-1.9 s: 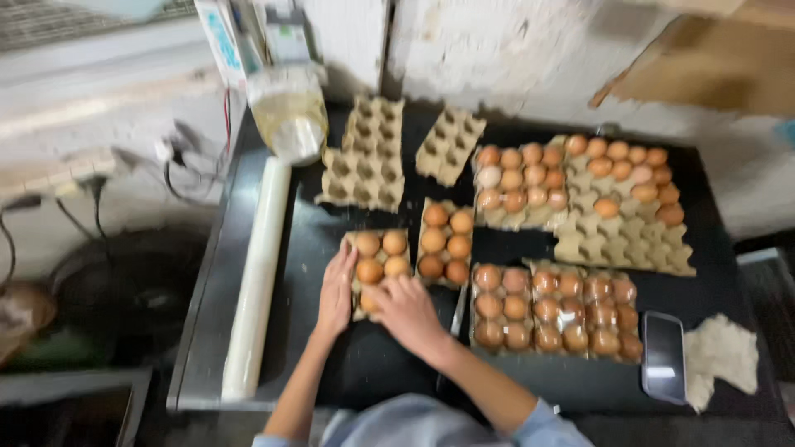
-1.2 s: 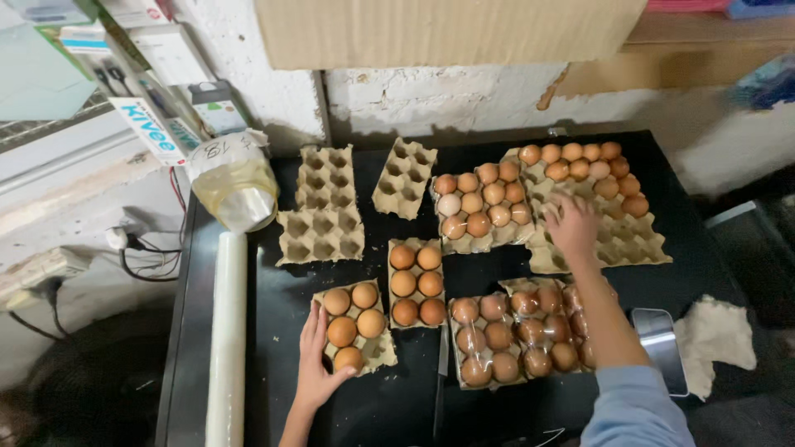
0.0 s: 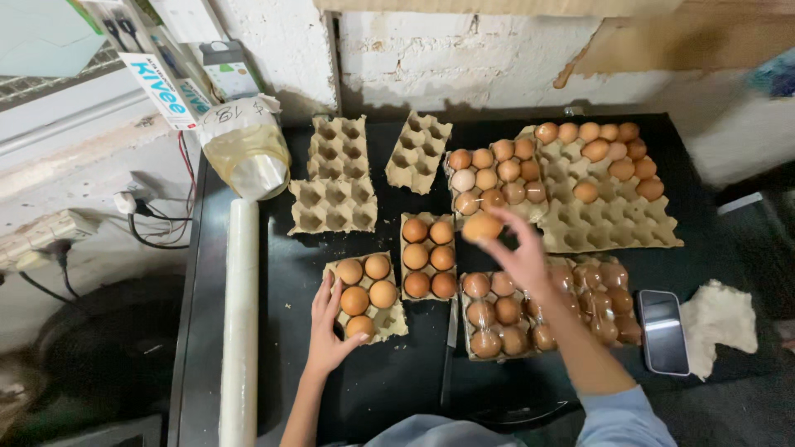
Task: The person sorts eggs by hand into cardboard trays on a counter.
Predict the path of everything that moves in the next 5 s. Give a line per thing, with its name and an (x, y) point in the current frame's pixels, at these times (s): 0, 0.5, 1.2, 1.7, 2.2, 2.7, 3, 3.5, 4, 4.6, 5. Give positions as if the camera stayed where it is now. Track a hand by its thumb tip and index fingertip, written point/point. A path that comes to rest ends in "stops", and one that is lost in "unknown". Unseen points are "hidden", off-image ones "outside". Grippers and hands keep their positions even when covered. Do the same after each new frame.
six-cell cardboard egg tray: (366, 298) (363, 302) (329, 314) (314, 327) stops
six-cell cardboard egg tray: (333, 206) (333, 206) (333, 206) (333, 206) (333, 206) (332, 209) (351, 237) (406, 350) (393, 333) (398, 326) (398, 326)
brown egg: (482, 227) (387, 326) (337, 353) stops
brown egg: (650, 187) (650, 187) (650, 187) (650, 187) (650, 187) (650, 187) (650, 187) (650, 187) (650, 187) (653, 182) (672, 172)
left hand: (370, 340)/(341, 287) (376, 356)/(340, 303) (333, 372)/(294, 322) (313, 391)/(276, 340) (340, 264)/(331, 226) (363, 243)/(365, 242) (362, 278)/(360, 284) (392, 402)/(387, 404) (377, 384)/(386, 381) (398, 364)/(391, 346) (415, 383)/(386, 337)
right hand: (483, 248)/(492, 217) (386, 348)/(388, 325) (354, 366)/(351, 337) (354, 398)/(356, 341) (418, 323)/(413, 297) (431, 327)/(419, 277) (438, 294)/(423, 252) (469, 297)/(469, 260) (601, 248)/(601, 234) (641, 186)/(669, 175) (662, 168)/(691, 163)

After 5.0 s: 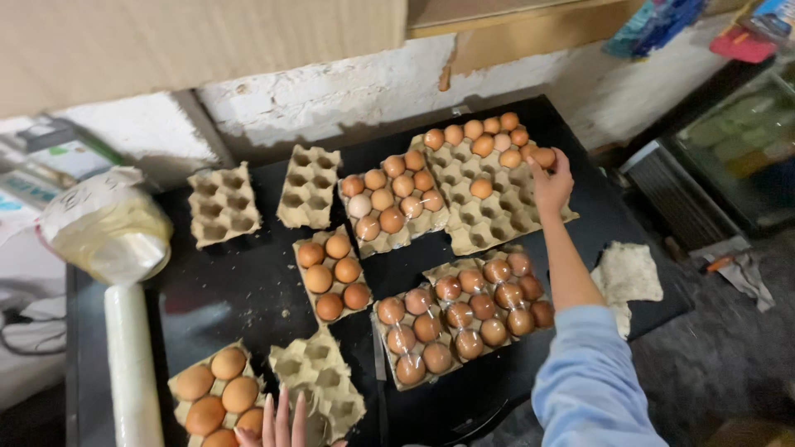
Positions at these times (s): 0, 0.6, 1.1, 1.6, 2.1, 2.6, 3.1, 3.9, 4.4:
six-cell cardboard egg tray: (316, 385) (317, 402) (312, 401) (320, 385) (319, 394) stops
brown egg: (543, 158) (304, 382) (285, 385) (298, 378) stops
pair of brown eggs: (519, 155) (519, 155) (519, 155) (519, 155) (519, 155) (526, 160) (523, 165) (416, 281) (339, 381)
left hand: (340, 442)/(303, 399) outside/(292, 424) outside/(286, 424) outside/(347, 427) outside/(331, 424) unknown
right hand: (530, 158)/(554, 147) (313, 401)/(304, 369) (293, 412)/(279, 380) (424, 300)/(427, 278) (515, 179)/(532, 161) (505, 170)/(518, 154) (516, 167)/(529, 153) (419, 322)/(410, 292) (347, 430)/(324, 405)

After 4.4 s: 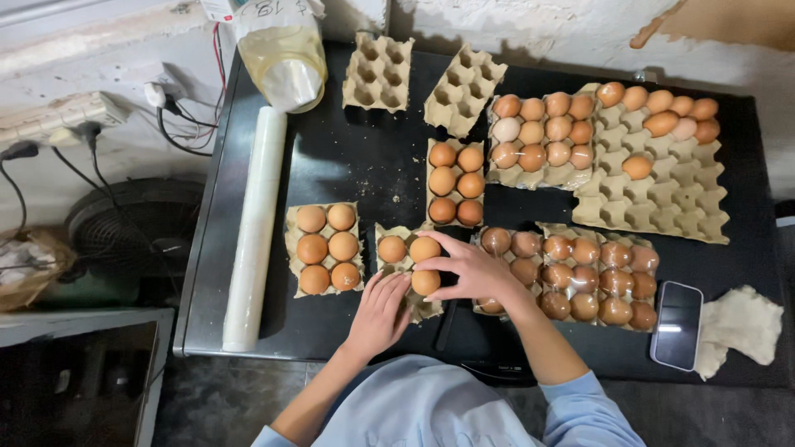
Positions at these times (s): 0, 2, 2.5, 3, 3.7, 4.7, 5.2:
six-cell cardboard egg tray: (409, 272) (405, 256) (405, 256) (409, 271) (406, 267) (404, 261) (404, 261)
brown egg: (661, 123) (673, 112) (679, 106) (498, 205) (398, 273) stops
right hand: (429, 304)/(418, 275) (658, 119)/(691, 106) (667, 114)/(700, 95) (503, 225)/(521, 193) (397, 290)/(397, 264) (615, 97)/(642, 58) (602, 101)/(611, 70)

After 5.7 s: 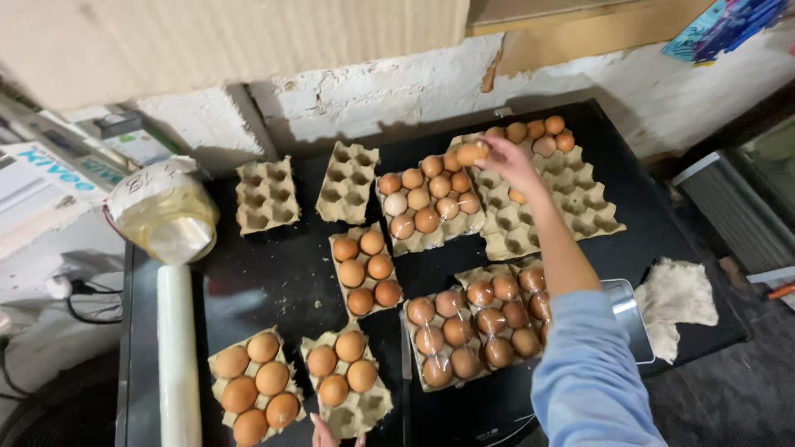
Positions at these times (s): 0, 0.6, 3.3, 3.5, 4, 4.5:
six-cell cardboard egg tray: (347, 382) (339, 385) (353, 394) (354, 392) (352, 384) (360, 362)
brown egg: (471, 153) (367, 393) (354, 432) stops
brown egg: (494, 135) (494, 135) (494, 182) (459, 279) (383, 418) (390, 410)
left hand: (373, 439)/(331, 418) outside/(319, 427) (376, 444)/(355, 421) outside/(345, 428) outside/(343, 421) outside/(330, 439)
right hand: (475, 171)/(481, 145) (368, 424)/(357, 383) (497, 199)/(501, 173) (461, 303)/(461, 270) (386, 435)/(373, 427) (418, 433)/(423, 397)

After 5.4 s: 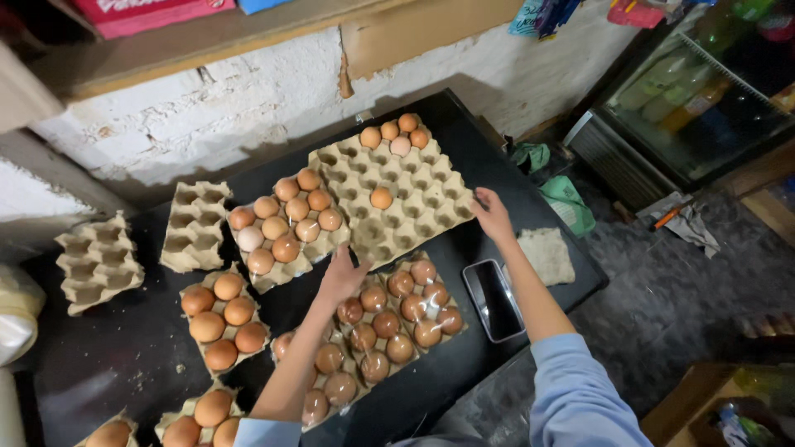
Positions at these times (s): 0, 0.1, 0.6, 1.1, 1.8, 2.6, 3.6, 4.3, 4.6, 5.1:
six-cell cardboard egg tray: (99, 262) (99, 262) (99, 262) (99, 262) (99, 262) (99, 262) (91, 272) (127, 342) (125, 345) (157, 355)
large cardboard egg tray: (393, 192) (393, 191) (396, 191) (406, 192) (430, 194) (421, 191) stops
pale egg: (400, 145) (400, 145) (400, 145) (400, 145) (400, 145) (430, 149) (360, 185) (142, 365) (131, 379) (153, 395)
left hand: (376, 265)/(351, 248) (384, 256)/(357, 246) (393, 265)/(369, 234) (387, 243)/(359, 233) (405, 207)/(379, 205) (324, 303)/(314, 275) (71, 319)/(75, 319) (120, 398)/(124, 401) (116, 405)/(130, 410) (118, 418)/(132, 428)
right hand: (467, 205)/(476, 191) (459, 195)/(471, 183) (456, 195)/(470, 181) (464, 198)/(471, 181) (486, 202)/(496, 188) (422, 164)/(422, 153) (357, 210)/(351, 179) (138, 394)/(110, 377) (140, 413)/(78, 389) (369, 247)/(374, 228)

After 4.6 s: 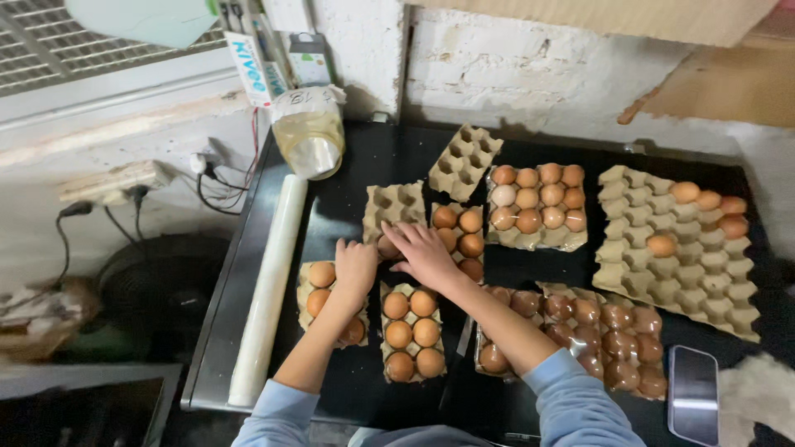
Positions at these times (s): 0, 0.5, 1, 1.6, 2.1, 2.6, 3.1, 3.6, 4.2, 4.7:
six-cell cardboard egg tray: (395, 220) (409, 242) stops
pale egg: (388, 246) (397, 267) stops
brown egg: (684, 191) (684, 191) (684, 191) (697, 188) (614, 185) (430, 262) (422, 272) (427, 268) stops
brown egg: (661, 245) (661, 245) (661, 245) (661, 245) (661, 245) (661, 245) (661, 245) (661, 245) (679, 243) (675, 243)
left hand: (373, 257)/(375, 266) (370, 266)/(371, 279) (386, 284)/(379, 272) (381, 295)/(377, 267) (379, 303)/(380, 271) (386, 303)/(380, 276) (388, 304)/(381, 281) (387, 300)/(382, 278) stops
right hand: (396, 274)/(382, 232) (642, 268)/(655, 256) (718, 216)/(726, 182) (696, 203)/(689, 181) (613, 203)/(624, 179) (434, 284)/(428, 255) (423, 295)/(412, 262) (669, 244)/(696, 223) (664, 236)/(686, 241) (677, 235)/(684, 242)

